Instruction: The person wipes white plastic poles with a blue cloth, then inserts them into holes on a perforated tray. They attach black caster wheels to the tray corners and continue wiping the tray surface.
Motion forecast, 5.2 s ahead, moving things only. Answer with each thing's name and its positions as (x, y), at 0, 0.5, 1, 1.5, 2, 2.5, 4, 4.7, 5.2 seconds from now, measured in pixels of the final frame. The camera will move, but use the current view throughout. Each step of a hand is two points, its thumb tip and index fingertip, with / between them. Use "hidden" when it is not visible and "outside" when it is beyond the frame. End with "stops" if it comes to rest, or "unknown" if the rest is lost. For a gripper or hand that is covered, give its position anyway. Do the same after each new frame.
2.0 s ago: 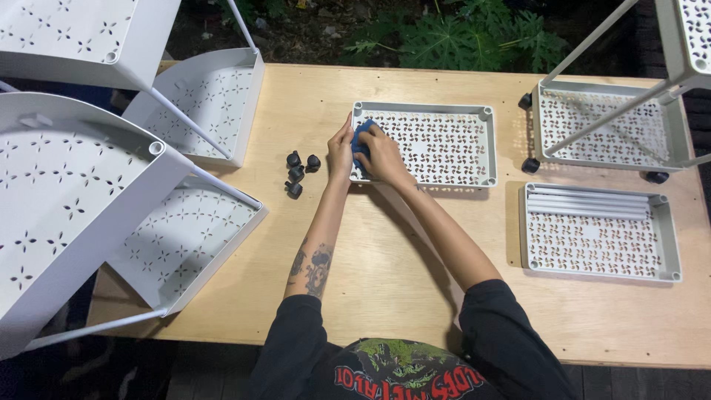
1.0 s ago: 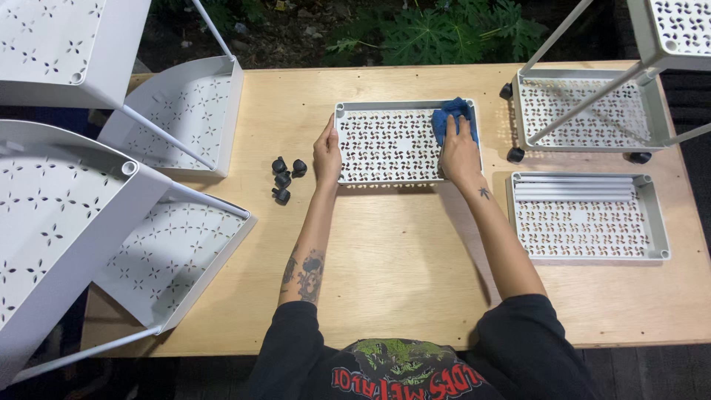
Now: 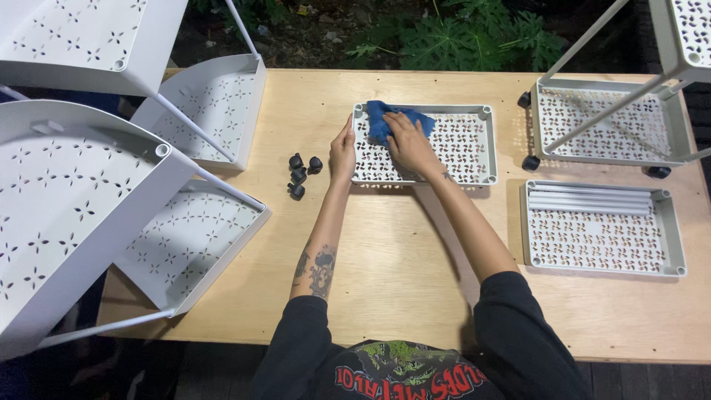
blue cloth: (394, 121) (445, 132) (385, 122) (374, 108) (443, 106) (462, 116) (385, 162) (377, 169) (378, 165)
right hand: (390, 138)/(387, 114) (421, 150)/(431, 122) (380, 137)/(377, 118) (376, 121)/(366, 102) (445, 113)/(436, 102) (445, 135)/(455, 102) (391, 173)/(385, 160) (398, 177)/(375, 172) (391, 173)/(375, 162)

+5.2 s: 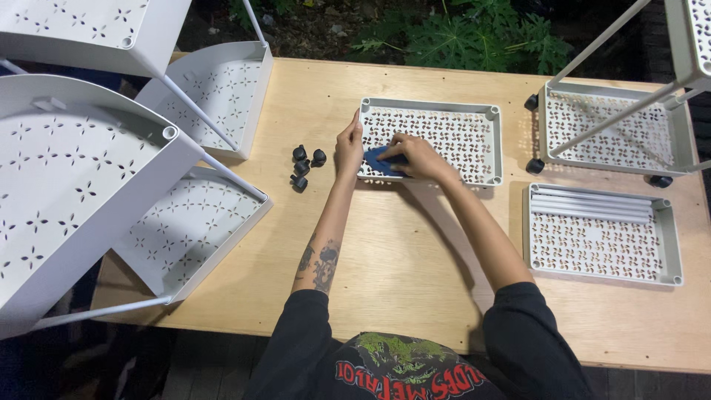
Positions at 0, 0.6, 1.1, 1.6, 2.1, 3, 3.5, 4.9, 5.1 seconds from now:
blue cloth: (383, 161) (486, 128) (483, 165) (486, 121) (495, 167) (384, 131) (381, 169) (416, 111) (456, 115)
left hand: (359, 123)/(359, 112) (365, 138)/(358, 112) (362, 139)/(356, 112) (361, 137)/(354, 111) (364, 138)/(361, 114) (353, 120)/(358, 114) (356, 121)/(357, 120) (367, 138)/(364, 114) (365, 139)/(361, 114)
right hand: (396, 170)/(380, 158) (476, 142)/(481, 136) (483, 153)/(491, 157) (485, 126)/(502, 120) (494, 171)/(508, 164) (361, 144)/(365, 117) (383, 174)/(372, 160) (405, 117)/(400, 103) (445, 118)/(441, 100)

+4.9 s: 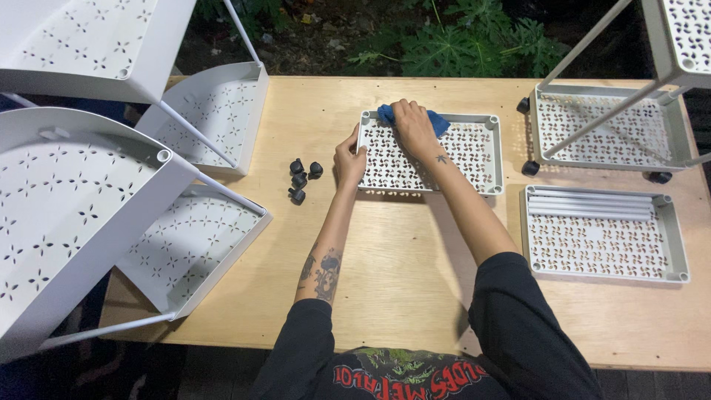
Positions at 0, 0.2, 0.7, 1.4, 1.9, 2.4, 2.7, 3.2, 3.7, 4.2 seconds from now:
blue cloth: (410, 118) (449, 119) (430, 138) (451, 129) (407, 148) (369, 140) (366, 155) (392, 161) (403, 139) (370, 128)
left hand: (363, 147)/(359, 123) (361, 147)/(356, 123) (360, 147)/(356, 126) (363, 144)/(354, 125) (355, 132)/(358, 132) stops
right hand: (399, 124)/(394, 111) (439, 122)/(434, 106) (423, 155)/(419, 137) (445, 137)/(434, 120) (411, 161)/(409, 148) (369, 156)/(367, 143) (369, 167)/(365, 155) (395, 173)/(389, 157) (399, 151)/(401, 133) (370, 138)/(364, 124)

